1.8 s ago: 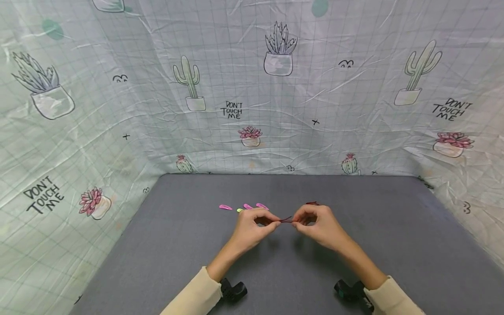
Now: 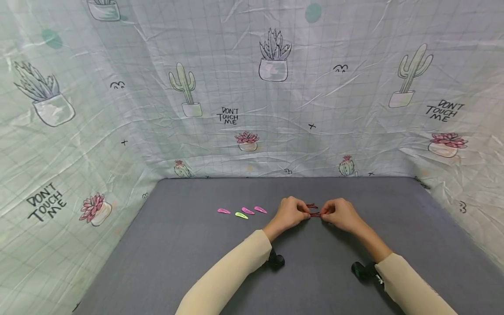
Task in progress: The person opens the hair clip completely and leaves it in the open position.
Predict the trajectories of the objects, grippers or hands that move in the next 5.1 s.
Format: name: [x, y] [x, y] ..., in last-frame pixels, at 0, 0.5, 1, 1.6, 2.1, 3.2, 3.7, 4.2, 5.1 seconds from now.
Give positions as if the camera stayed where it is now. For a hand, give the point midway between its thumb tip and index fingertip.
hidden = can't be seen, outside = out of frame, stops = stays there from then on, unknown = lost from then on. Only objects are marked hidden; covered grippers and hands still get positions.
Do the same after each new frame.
pink hair clip: [261, 210] [261, 210] [261, 210] [261, 210] [261, 210] [259, 208] [260, 209] [260, 207] [275, 220]
left hand: [309, 215] [309, 216] [308, 217] [290, 213] [261, 207] [255, 207] [255, 208] [255, 206] [269, 220]
right hand: [321, 218] [320, 218] [321, 218] [310, 210] [281, 211] [262, 211] [263, 212] [265, 210] [279, 221]

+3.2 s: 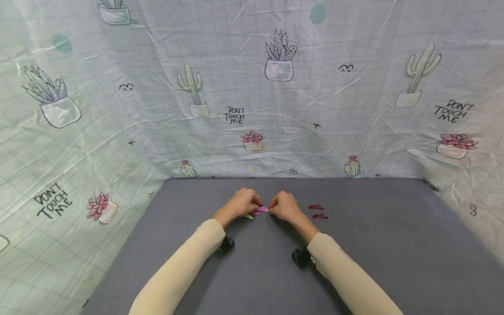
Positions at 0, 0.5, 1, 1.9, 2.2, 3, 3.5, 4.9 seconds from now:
pink hair clip: [264, 209] [265, 210] [266, 208] [280, 221] [284, 225] [287, 228] stops
left hand: [260, 208] [260, 208] [260, 207] [274, 221] [280, 226] [282, 229] stops
right hand: [267, 212] [268, 213] [270, 211] [284, 222] [289, 226] [291, 230] [293, 233] [293, 235]

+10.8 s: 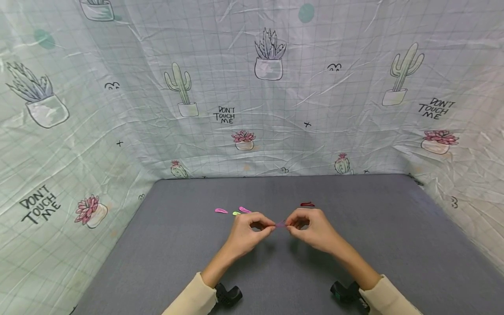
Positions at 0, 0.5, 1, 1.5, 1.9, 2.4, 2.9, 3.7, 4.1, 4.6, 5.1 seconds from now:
pink hair clip: [281, 225] [285, 223] [302, 222] [312, 220] [315, 221] stops
left hand: [274, 228] [278, 227] [295, 224] [306, 220] [309, 220] [309, 222] [309, 223] [290, 219] [262, 208] [241, 204] [238, 206]
right hand: [285, 229] [290, 228] [308, 225] [318, 222] [320, 222] [321, 223] [322, 224] [310, 219] [287, 216] [259, 211] [249, 211]

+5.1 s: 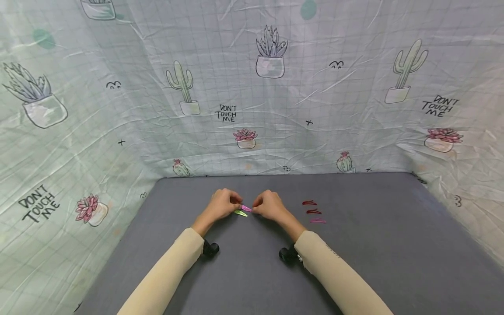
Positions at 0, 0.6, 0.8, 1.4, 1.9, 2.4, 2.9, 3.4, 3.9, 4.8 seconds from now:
pink hair clip: [247, 208] [245, 208] [246, 209] [246, 206] [256, 208] [267, 215] [276, 220] [279, 221] stops
left hand: [240, 205] [241, 207] [241, 207] [242, 206] [250, 208] [261, 215] [270, 221] stops
right hand: [251, 209] [250, 211] [250, 212] [251, 208] [260, 210] [272, 217] [281, 222] [283, 224] stops

